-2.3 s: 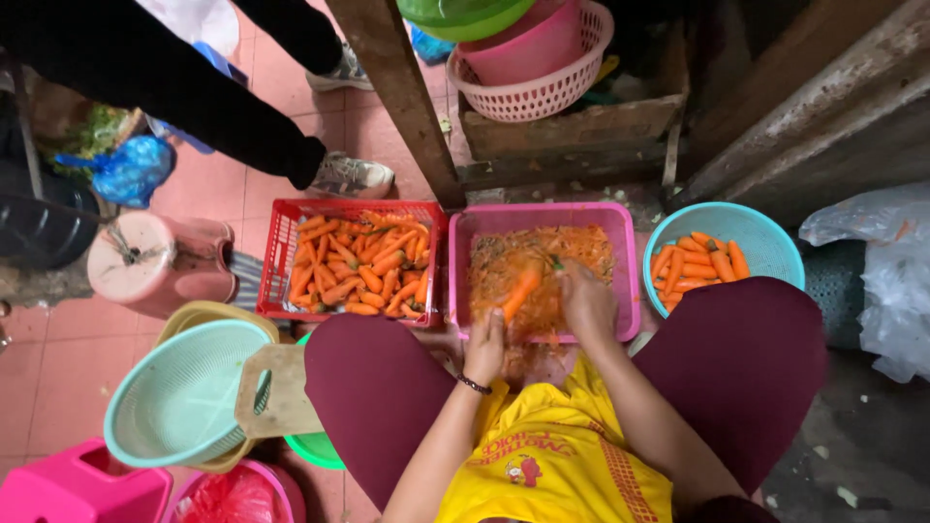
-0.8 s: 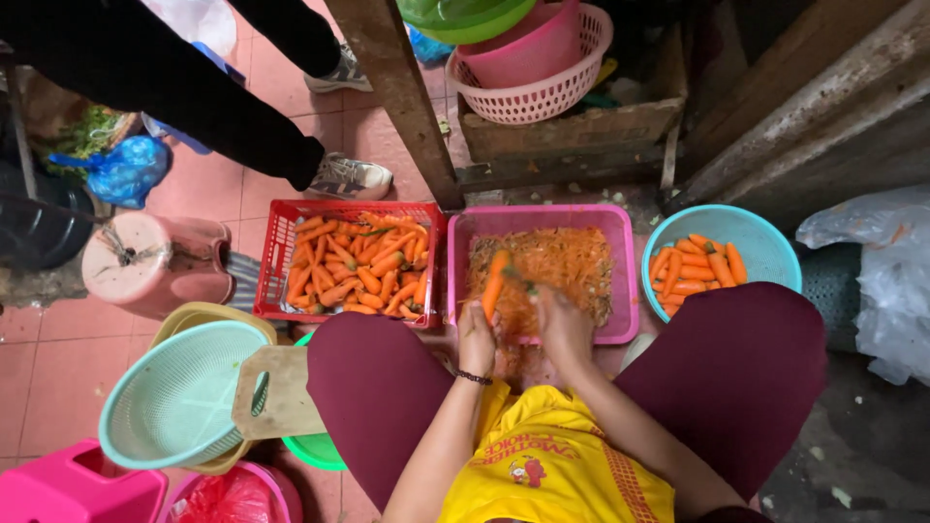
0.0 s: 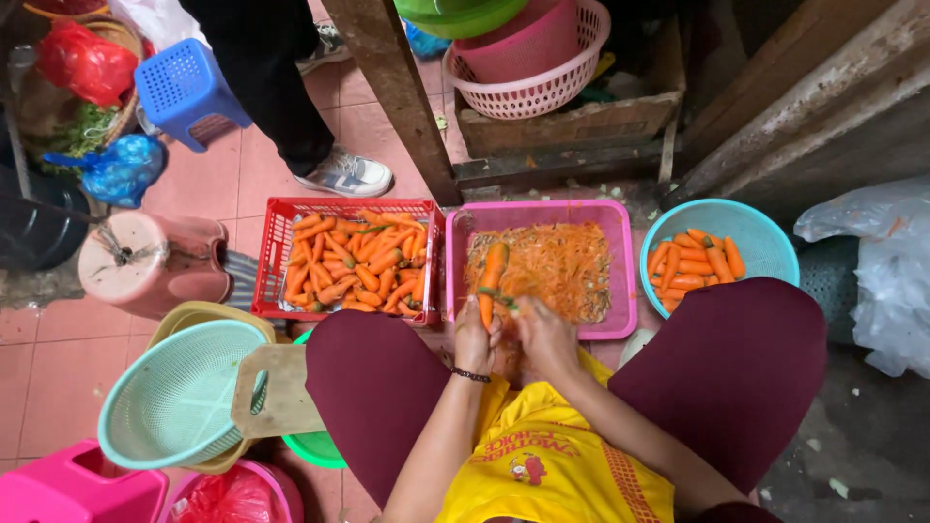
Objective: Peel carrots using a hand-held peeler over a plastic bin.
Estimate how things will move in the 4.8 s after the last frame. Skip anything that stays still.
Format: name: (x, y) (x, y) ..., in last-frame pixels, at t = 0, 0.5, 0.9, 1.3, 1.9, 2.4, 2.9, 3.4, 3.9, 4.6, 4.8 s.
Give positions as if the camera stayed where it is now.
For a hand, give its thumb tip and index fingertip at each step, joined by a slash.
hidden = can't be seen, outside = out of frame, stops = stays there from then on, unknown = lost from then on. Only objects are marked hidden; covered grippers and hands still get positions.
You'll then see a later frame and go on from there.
green-handled peeler: (504, 301) (549, 258) (506, 287) (517, 281) (539, 267) (520, 275) (535, 268) (546, 265) (567, 255) (511, 295) (561, 255)
long carrot: (491, 282) (502, 290) (497, 288) (487, 285) (491, 290) (496, 296) (496, 292) (497, 288) (516, 301) (493, 288) (521, 291)
left hand: (471, 299)/(487, 300) (480, 307)/(494, 313) (478, 304)/(494, 307) (467, 286)/(495, 297) (471, 303)/(488, 295) (478, 305)/(491, 293) (476, 306)/(491, 295) (478, 305)/(490, 296) (497, 312)/(503, 309) (483, 296)/(488, 288) (507, 306)/(503, 293)
right hand: (518, 319)/(515, 304) (560, 279)/(558, 263) (520, 307)/(515, 295) (529, 299)/(529, 287) (547, 285)/(550, 274) (533, 294)/(531, 280) (543, 285)/(545, 281) (551, 279)/(554, 271) (565, 265)/(568, 255) (520, 307)/(521, 298) (565, 269)/(565, 262)

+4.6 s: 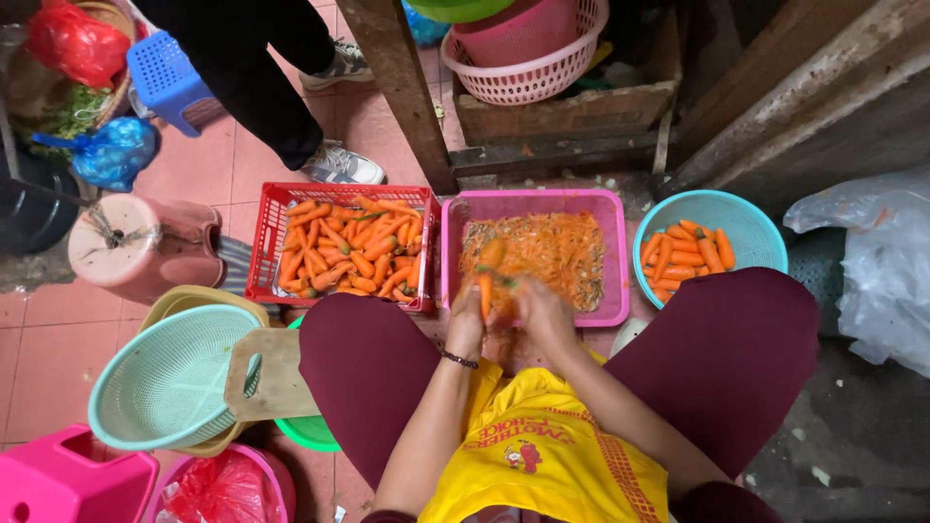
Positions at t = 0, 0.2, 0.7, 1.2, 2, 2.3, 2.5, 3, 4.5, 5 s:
green-handled peeler: (506, 282) (555, 242) (521, 271) (516, 276) (541, 252) (515, 262) (517, 263) (506, 277) (511, 267) (509, 248)
long carrot: (488, 276) (515, 278) (491, 271) (497, 276) (501, 272) (499, 271) (499, 269) (491, 271) (492, 269) (490, 241)
left hand: (478, 283)/(483, 276) (501, 292)/(498, 280) (494, 286)/(483, 271) (497, 290)/(488, 269) (496, 288)/(500, 276) (486, 284)/(490, 271) (490, 283)/(494, 269) (486, 280)/(491, 269) (493, 272)/(500, 282) (489, 254)/(495, 235)
right hand: (515, 294)/(516, 285) (559, 256)/(560, 250) (527, 285)/(527, 276) (523, 291)/(527, 283) (546, 267)/(549, 258) (527, 280)/(525, 266) (526, 279)/(525, 264) (515, 289)/(515, 285) (525, 287)/(515, 274) (531, 270)/(516, 249)

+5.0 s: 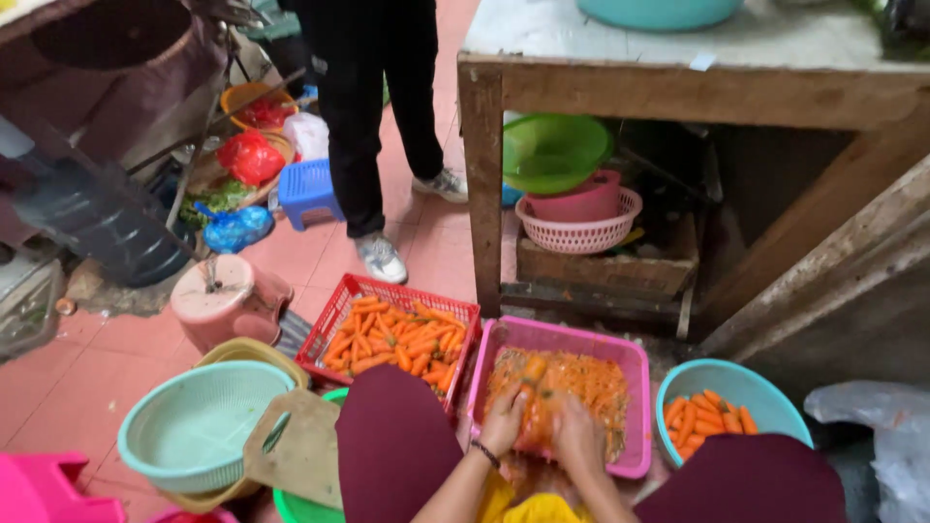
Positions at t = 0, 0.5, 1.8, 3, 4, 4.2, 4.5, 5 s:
green-handled peeler: (543, 392) (541, 404) (557, 408) (586, 401) (521, 425) (566, 404) (542, 408) (530, 402)
long carrot: (527, 382) (526, 389) (529, 425) (534, 423) (512, 420) (515, 428) (512, 430) (499, 424)
left hand: (525, 393)/(532, 378) (530, 408)/(531, 404) (530, 435)/(531, 414) (525, 440)/(527, 422) (493, 433)/(501, 435) (497, 437)/(508, 438) (498, 427)/(508, 423) (489, 425)/(498, 418)
right hand: (561, 418)/(550, 395) (558, 424)/(551, 412) (565, 429)/(568, 416) (589, 416)/(596, 429) (527, 445)/(535, 440) (564, 414)/(572, 414) (551, 423)/(559, 427) (538, 415)/(539, 406)

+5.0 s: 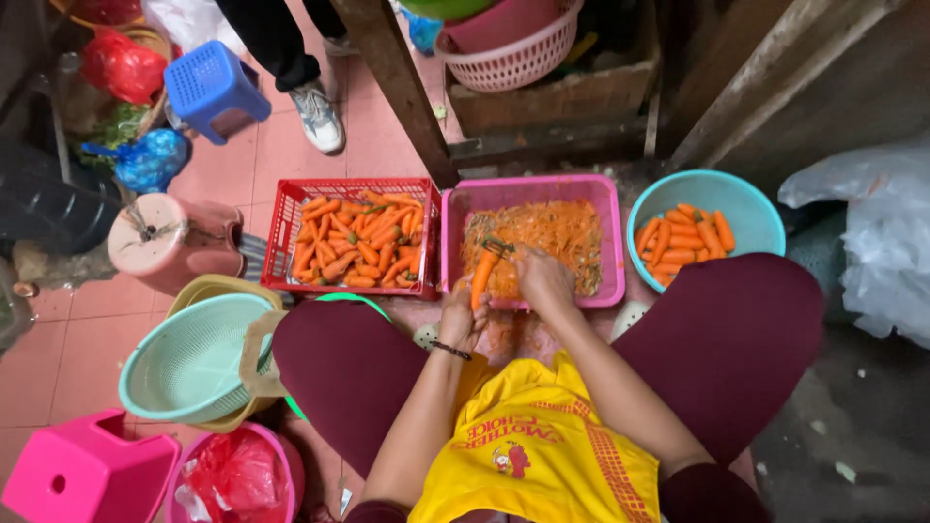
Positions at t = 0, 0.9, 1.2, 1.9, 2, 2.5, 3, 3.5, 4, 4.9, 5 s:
green-handled peeler: (506, 248) (532, 262) (570, 259) (592, 273) (586, 278) (545, 275) (526, 267) (520, 257) (528, 258) stops
long carrot: (482, 275) (522, 261) (557, 257) (691, 233) stops
left hand: (468, 283)/(475, 275) (510, 279)/(519, 281) (525, 289)/(525, 291) (509, 277)/(509, 263) (482, 296)/(482, 289) (525, 280)/(512, 269) (436, 226)/(432, 231) (380, 236)/(369, 237) (360, 224)/(359, 221) (405, 258)/(407, 233) (391, 248)/(391, 229)
right hand: (516, 260)/(516, 250) (519, 256)/(531, 257) (552, 253)/(562, 254) (588, 283)/(597, 285) (584, 306)/(598, 296) (540, 291)/(555, 290) (524, 276)/(539, 278) (523, 265)/(528, 266) (530, 264)/(540, 265) (528, 274)/(534, 269) (527, 272)/(535, 269)

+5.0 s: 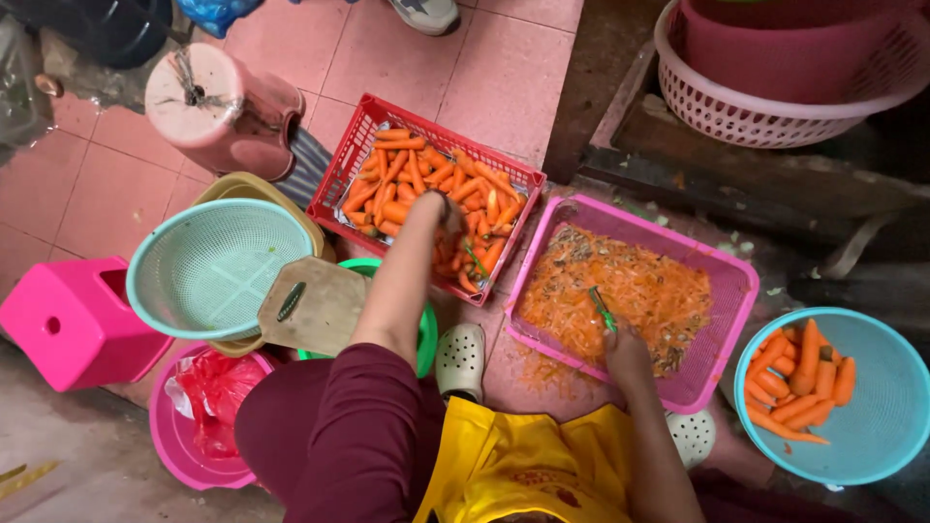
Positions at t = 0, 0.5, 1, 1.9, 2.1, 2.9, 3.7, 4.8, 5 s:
green-handled peeler: (604, 312) (606, 314) (604, 308) (647, 325) (652, 319) (674, 324) (660, 315) (657, 316) (607, 315)
short carrot: hidden hidden (452, 176) (597, 322) (607, 315) (625, 336) (623, 333) (609, 312) (588, 306)
left hand: (456, 215)/(464, 194) (479, 210)/(462, 173) (453, 150)/(459, 157) (611, 312)/(602, 300) (602, 305)/(592, 297) (629, 343)/(631, 338) (630, 342)/(624, 334) (599, 308)/(609, 299) (598, 301)/(603, 289)
right hand: (605, 326)/(611, 320) (606, 328)/(614, 318) (603, 320)/(608, 309) (629, 324)/(632, 320) (636, 319)/(624, 332) (646, 323)/(643, 330) (644, 315)/(636, 327) (654, 332)/(651, 345) (612, 343)/(614, 321)

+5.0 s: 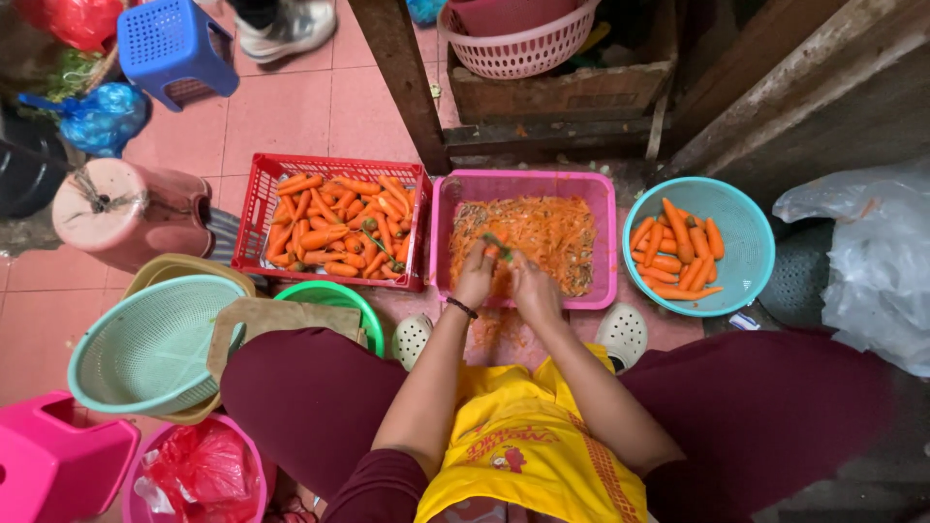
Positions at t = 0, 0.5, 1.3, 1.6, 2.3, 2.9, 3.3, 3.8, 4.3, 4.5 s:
green-handled peeler: (501, 250) (526, 238) (535, 237) (524, 238) (514, 241) (508, 242) (500, 249) (538, 234) (517, 242) (533, 234)
right hand: (514, 271)/(511, 253) (537, 256)/(536, 244) (539, 253)/(542, 244) (531, 254)/(535, 242) (522, 260)/(525, 255) (513, 255)/(518, 261) (510, 266)/(511, 250) (538, 247)/(541, 246) (524, 256)/(525, 262) (537, 249)/(540, 248)

